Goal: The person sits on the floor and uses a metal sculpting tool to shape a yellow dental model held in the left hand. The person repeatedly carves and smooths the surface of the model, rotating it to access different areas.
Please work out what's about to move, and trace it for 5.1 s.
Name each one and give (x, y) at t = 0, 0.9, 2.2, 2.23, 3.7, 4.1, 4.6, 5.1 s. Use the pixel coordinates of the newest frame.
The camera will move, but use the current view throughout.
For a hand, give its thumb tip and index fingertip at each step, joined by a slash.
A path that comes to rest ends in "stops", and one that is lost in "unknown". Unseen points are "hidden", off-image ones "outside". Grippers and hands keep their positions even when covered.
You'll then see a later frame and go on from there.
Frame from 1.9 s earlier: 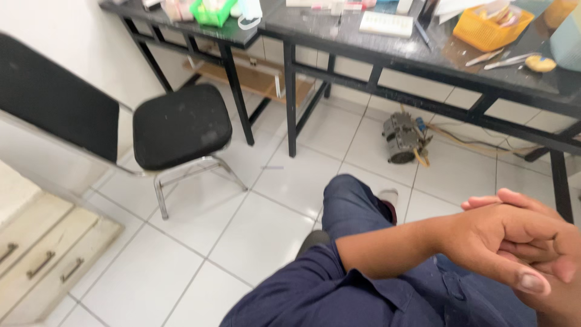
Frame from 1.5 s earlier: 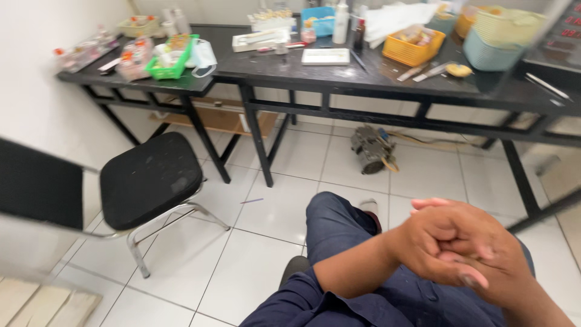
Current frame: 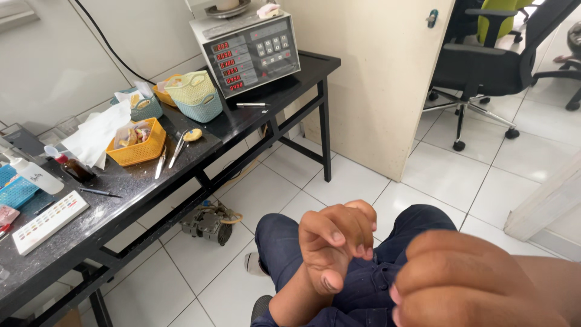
metal sculpting knife: (252, 104) (252, 104) (252, 104) (252, 104) (252, 104) (255, 107) (195, 121) (199, 116)
left hand: (331, 286)/(338, 239) (345, 326)/(332, 271) outside outside (231, 254)/(227, 238) (228, 245)/(226, 236) (244, 242)/(241, 229) (233, 223)/(216, 209)
right hand: (386, 318)/(402, 307) outside outside outside (258, 104)/(259, 98) (274, 111)/(274, 108) (200, 131)/(215, 126) (206, 123)/(219, 126)

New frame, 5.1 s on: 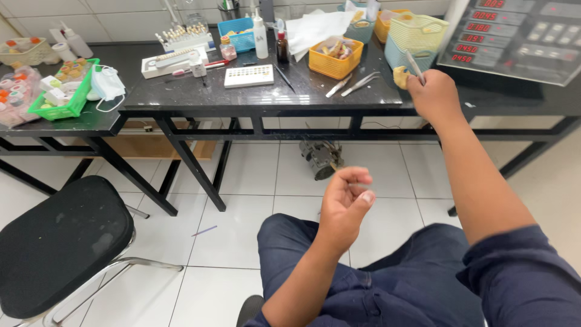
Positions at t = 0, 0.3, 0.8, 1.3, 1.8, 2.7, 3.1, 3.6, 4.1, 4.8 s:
yellow dental model: (400, 77) (403, 193) outside outside outside outside stops
metal sculpting knife: (417, 70) (453, 217) hidden outside outside outside outside outside outside outside
left hand: (371, 196)/(366, 172) (407, 214)/(390, 158) outside/(458, 269) outside/(443, 313) outside/(468, 310) outside outside outside outside outside
right hand: (410, 80)/(417, 90) (412, 184)/(427, 186) outside outside outside outside outside outside outside outside

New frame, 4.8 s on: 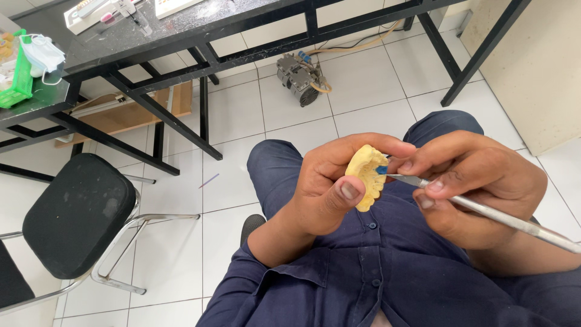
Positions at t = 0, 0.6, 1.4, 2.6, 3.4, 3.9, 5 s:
left hand: (351, 183)/(398, 155) (356, 189)/(401, 156) (363, 194)/(401, 156) (361, 190)/(401, 154) (359, 185)/(398, 149) (358, 182)/(404, 155) (367, 192)/(403, 155)
right hand: (422, 193)/(432, 182) (421, 193)/(433, 183) (423, 192)/(433, 184) (420, 190)/(430, 182) (420, 190)/(428, 182) (426, 202)/(445, 187) (423, 190)/(435, 180)

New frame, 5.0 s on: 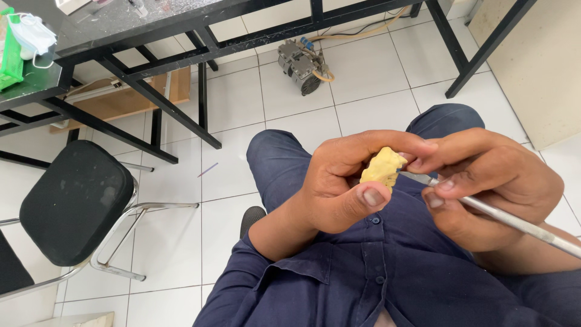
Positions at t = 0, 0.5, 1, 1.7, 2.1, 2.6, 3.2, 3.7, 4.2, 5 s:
yellow dental model: (383, 169) (379, 167) (382, 166) (377, 168) (374, 166) (370, 166) (371, 164) (370, 164) (370, 164) (365, 152)
metal sculpting knife: (496, 213) (496, 211) (499, 210) (496, 204) (490, 200) (486, 198) (486, 198) (485, 200) (485, 202) (483, 184)
left hand: (377, 192)/(414, 152) (374, 185)/(412, 146) (380, 189)/(416, 145) (370, 184)/(410, 145) (365, 184)/(405, 143) (364, 187)/(402, 144) (368, 181)/(404, 142) (362, 178)/(401, 141) (365, 183)/(400, 142) (343, 146)/(392, 123)
right hand: (432, 188)/(446, 178) (432, 187)/(445, 178) (434, 188)/(444, 177) (434, 184)/(443, 177) (432, 183)/(440, 172) (427, 181)/(436, 170) (420, 181)/(431, 170) (416, 180)/(430, 173) (416, 181)/(431, 174) (426, 169)/(441, 158)

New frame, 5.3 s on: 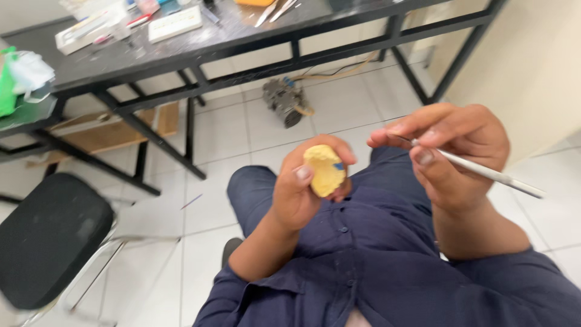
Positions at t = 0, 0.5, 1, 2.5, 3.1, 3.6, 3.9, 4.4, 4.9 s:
yellow dental model: (324, 170) (323, 156) (326, 160) (345, 145) (350, 168) (341, 162) (335, 171) (334, 178) (331, 180)
metal sculpting knife: (468, 164) (527, 146) (524, 148) (493, 167) (463, 197) (448, 205) (442, 211) (433, 218) (423, 226)
left hand: (305, 166)/(347, 158) (340, 158)/(347, 159) (340, 160)/(349, 160) (354, 151)/(349, 130) (360, 162)/(356, 157) (349, 165)/(339, 143) (357, 193)/(335, 143) (353, 197)/(342, 153) (350, 200)/(348, 163)
right hand: (420, 145)/(428, 132) (481, 114)/(481, 103) (468, 116)/(456, 107) (445, 169)/(450, 146) (428, 199)/(441, 179) (392, 205)/(399, 183) (384, 204)/(399, 189) (385, 221)/(393, 196) (371, 218)/(382, 203)

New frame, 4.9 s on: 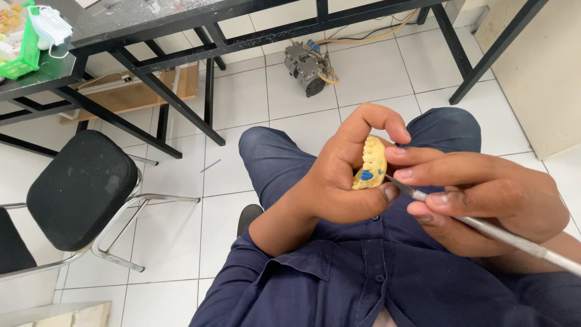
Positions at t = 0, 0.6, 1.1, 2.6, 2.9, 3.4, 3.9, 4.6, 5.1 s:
yellow dental model: (370, 163) (374, 178) stops
metal sculpting knife: (486, 228) (481, 231) (472, 237) (470, 233) (473, 231) (472, 226) (469, 222) (469, 219) (470, 215)
left hand: (390, 188)/(395, 145) (379, 200)/(434, 153) (378, 204)/(431, 156) (378, 203)/(429, 158) (384, 202)/(428, 153) (384, 200)/(428, 154) (382, 196)/(427, 151) (376, 199)/(427, 152) (383, 197)/(426, 143)
right hand: (416, 211)/(436, 197) (410, 216)/(417, 205) (412, 228)/(419, 210) (408, 224)/(422, 207) (408, 219)/(423, 205) (411, 219)/(420, 202) (403, 219)/(417, 199) (410, 217)/(419, 201) (410, 213)/(425, 195)

